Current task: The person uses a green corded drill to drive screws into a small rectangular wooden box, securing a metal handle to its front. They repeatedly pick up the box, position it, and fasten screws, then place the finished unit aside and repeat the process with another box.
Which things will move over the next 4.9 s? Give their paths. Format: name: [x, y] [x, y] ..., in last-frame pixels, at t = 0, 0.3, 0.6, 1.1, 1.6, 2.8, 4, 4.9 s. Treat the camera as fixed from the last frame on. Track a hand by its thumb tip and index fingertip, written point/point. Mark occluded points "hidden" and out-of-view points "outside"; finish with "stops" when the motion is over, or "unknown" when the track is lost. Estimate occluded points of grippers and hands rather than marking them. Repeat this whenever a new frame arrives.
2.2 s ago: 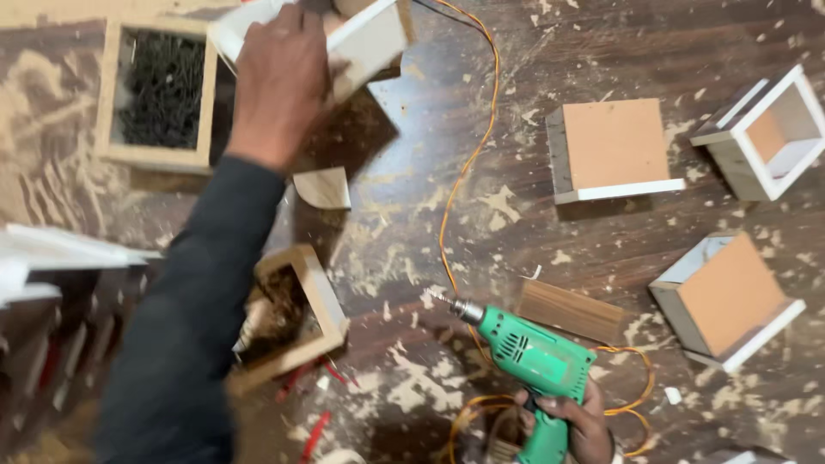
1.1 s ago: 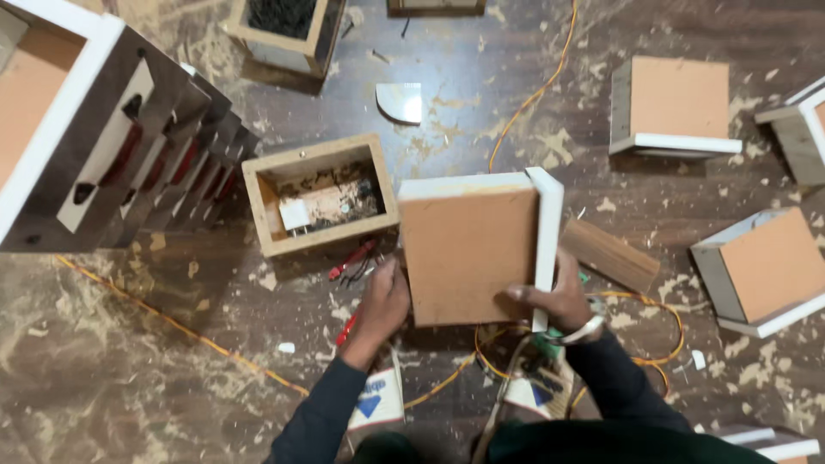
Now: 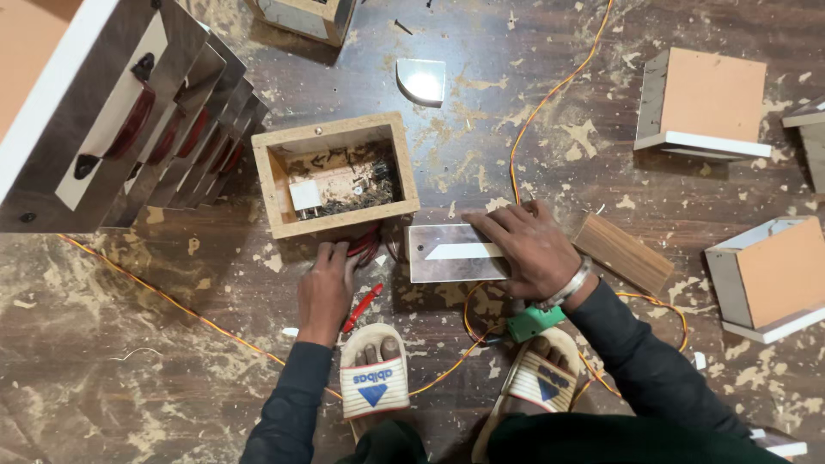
green corded drill: [536, 317] [536, 317] [536, 317] [536, 317] [536, 317] [578, 271] [614, 328] [695, 329]
small wooden drawer box: [472, 253] [475, 248] [482, 249] [494, 247] [492, 248] [498, 249] [498, 249] [489, 247]
red metal handle: [362, 242] [370, 251] [358, 275] [482, 247] [480, 252] [469, 252] hidden [484, 250]
left hand: [352, 258]/[343, 240] [349, 259]/[347, 244] [329, 284]/[346, 267] [444, 243]/[448, 229] [445, 256]/[445, 242] [452, 326]/[457, 317] [453, 228]/[467, 229] [449, 260]/[449, 239]
right hand: [515, 277]/[467, 207] [481, 288]/[493, 214] [500, 268]/[521, 213] [517, 256]/[522, 241] [512, 259]/[512, 243] [566, 278]/[564, 273] [613, 370]/[633, 323] [698, 379]/[737, 299]

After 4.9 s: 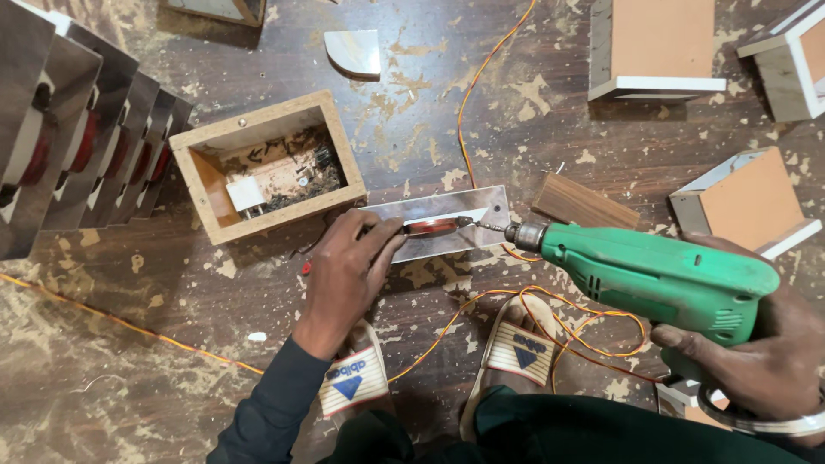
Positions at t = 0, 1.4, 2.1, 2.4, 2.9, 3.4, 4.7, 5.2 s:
green corded drill: [651, 281] [584, 256] [553, 280] [565, 276] [608, 253] [576, 261] [538, 248] [502, 242]
small wooden drawer box: [436, 223] [433, 221] [427, 216] [428, 224] [424, 228] [424, 228] [424, 226] [417, 232]
red metal handle: [432, 227] [431, 218] [423, 207] [419, 220] [409, 222] stops
left hand: [401, 242]/[397, 220] [395, 239]/[396, 223] [392, 242]/[395, 223] [390, 246]/[392, 229] [336, 209]/[337, 184] [367, 199]/[386, 186] [384, 243]/[411, 226] [393, 265]/[397, 220]
right hand: [663, 330]/[697, 243] [616, 308]/[572, 202] [650, 321]/[555, 240] [646, 336]/[577, 252] [621, 314]/[672, 211] [575, 319]/[618, 227] [587, 297]/[536, 188] [556, 294]/[488, 196]

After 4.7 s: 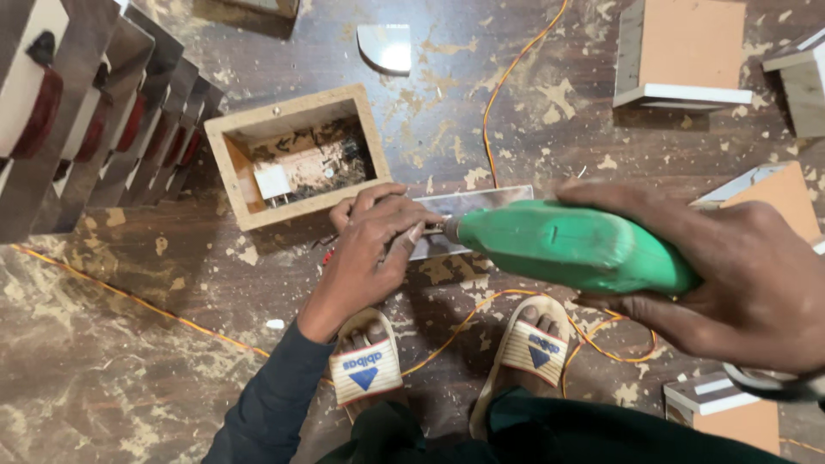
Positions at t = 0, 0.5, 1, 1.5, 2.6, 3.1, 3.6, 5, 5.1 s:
green corded drill: [574, 247] [543, 241] [509, 254] [497, 284] [565, 277] stops
small wooden drawer box: [454, 222] [446, 228] [452, 223] [463, 227] [486, 245] [472, 147] outside outside outside
left hand: [413, 237]/[440, 221] [419, 259]/[426, 215] [410, 257]/[410, 195] [408, 262]/[415, 198] [429, 293]/[446, 238] [406, 266]/[423, 168] outside [369, 122]/[341, 78] [370, 128]/[341, 83]
right hand: [619, 299]/[574, 189] [589, 293]/[525, 195] [559, 257]/[480, 196] [551, 275]/[458, 231] [556, 283]/[559, 224] [568, 209]/[571, 156] [316, 48]/outside outside outside

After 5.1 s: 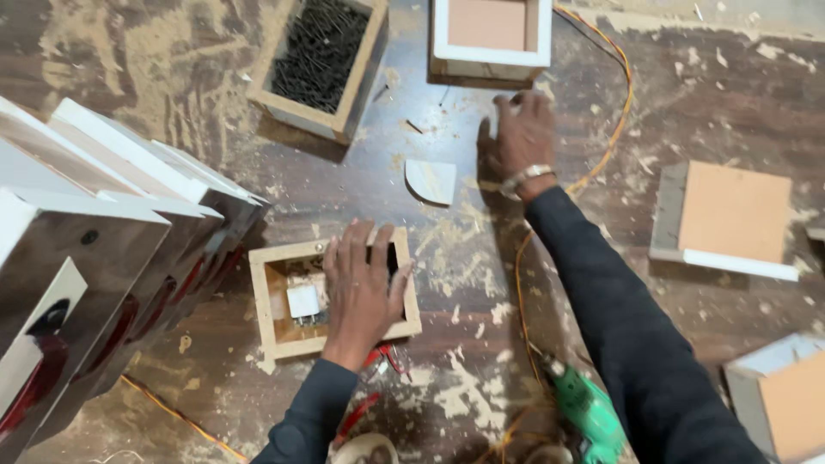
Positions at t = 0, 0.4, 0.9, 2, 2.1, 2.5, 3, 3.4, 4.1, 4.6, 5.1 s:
green corded drill: [589, 412] [589, 412] [589, 412] [589, 412] [589, 412] [589, 412] [589, 412] [589, 412] [587, 406] [616, 413] [615, 458]
small wooden drawer box: [490, 32] [488, 39] [497, 46] [533, 382] [514, 358] [512, 357] [495, 350] [494, 378] [500, 389] stops
left hand: [408, 267]/[386, 226] [406, 268]/[387, 230] [407, 267]/[387, 227] [485, 414]/[476, 355] [480, 394]/[463, 345] [377, 310]/[397, 290] [378, 299]/[399, 276] [373, 295]/[386, 277] [343, 271]/[359, 276] [333, 296]/[341, 281] [382, 370]/[394, 365]
right hand: [464, 119]/[488, 69] [493, 106]/[489, 14] [482, 83]/[486, 67] outside/[626, 354] outside/[597, 345] [512, 419]/[481, 335] [494, 408]/[487, 332] [491, 423]/[511, 357] [594, 425]/[605, 416] [617, 450]/[600, 417] outside/[651, 457]

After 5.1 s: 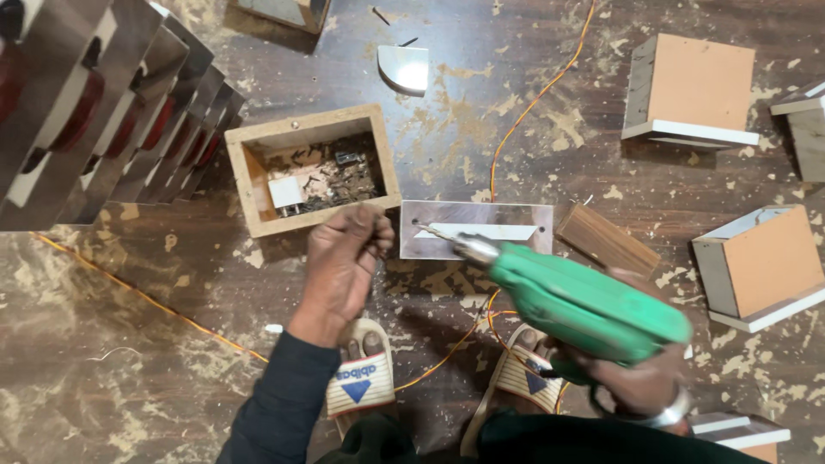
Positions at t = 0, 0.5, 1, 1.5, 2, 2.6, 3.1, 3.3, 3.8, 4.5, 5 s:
green corded drill: [586, 307] [540, 310] [586, 314] [614, 310] [654, 325] [691, 340] [702, 347] [697, 342] [678, 333] [669, 324] [658, 313]
red metal handle: hidden hidden hidden [349, 246] [348, 247] [372, 271] [479, 235] [479, 235] [484, 235] stops
left hand: [363, 215]/[375, 216] [380, 236]/[393, 234] [353, 268]/[346, 255] [348, 246]/[339, 240] [332, 265]/[337, 244] [355, 278]/[364, 275] [472, 237]/[460, 228] [473, 235]/[461, 227] [480, 234]/[469, 229] [482, 235]/[468, 228] [483, 240]/[461, 230]
right hand: [587, 356]/[615, 279] [550, 353]/[572, 286] [577, 360]/[600, 297] [590, 357]/[626, 292] [626, 366]/[646, 318] [660, 386]/[704, 327] [687, 393]/[724, 323] [679, 388]/[715, 314] [685, 384]/[706, 310] [684, 382]/[708, 295] [698, 390]/[686, 281]

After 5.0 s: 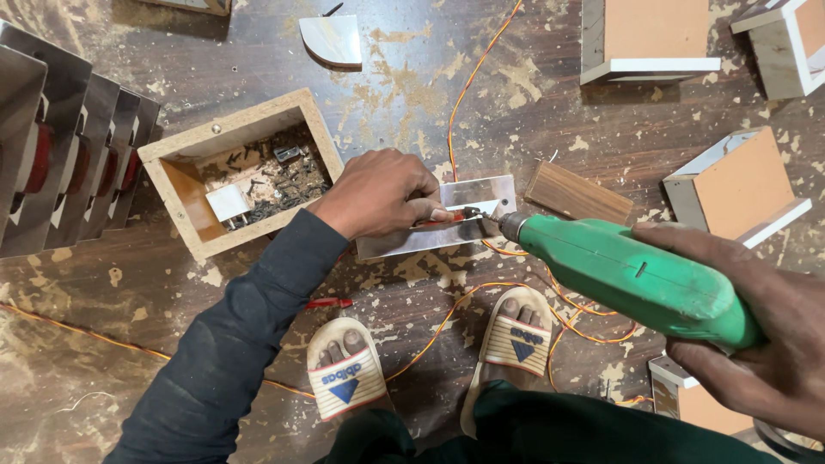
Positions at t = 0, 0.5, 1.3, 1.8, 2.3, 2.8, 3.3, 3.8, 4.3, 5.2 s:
green corded drill: [632, 278] [582, 282] [591, 267] [578, 278] [592, 264] [603, 269] [582, 274] [587, 250] [538, 250] [475, 270]
red metal handle: [447, 218] [447, 218] [448, 218] [447, 219] [440, 218] [420, 221] [420, 221] [420, 221] hidden hidden
left hand: [447, 220]/[423, 212] [445, 214]/[433, 211] [445, 218]/[431, 210] [435, 211]/[435, 208] [417, 200]/[425, 186] [331, 197]/[334, 185] [365, 189]/[367, 183] [400, 200]/[400, 204] [374, 249]/[404, 213] [387, 257]/[373, 180]
right hand: [680, 344]/[658, 235] [650, 352]/[574, 249] [646, 327]/[584, 221] [671, 341]/[573, 248] [673, 312]/[580, 226] [619, 318]/[659, 226] [600, 319]/[636, 227] [637, 304]/[611, 184] [601, 304]/[539, 192] [563, 307]/[463, 218]

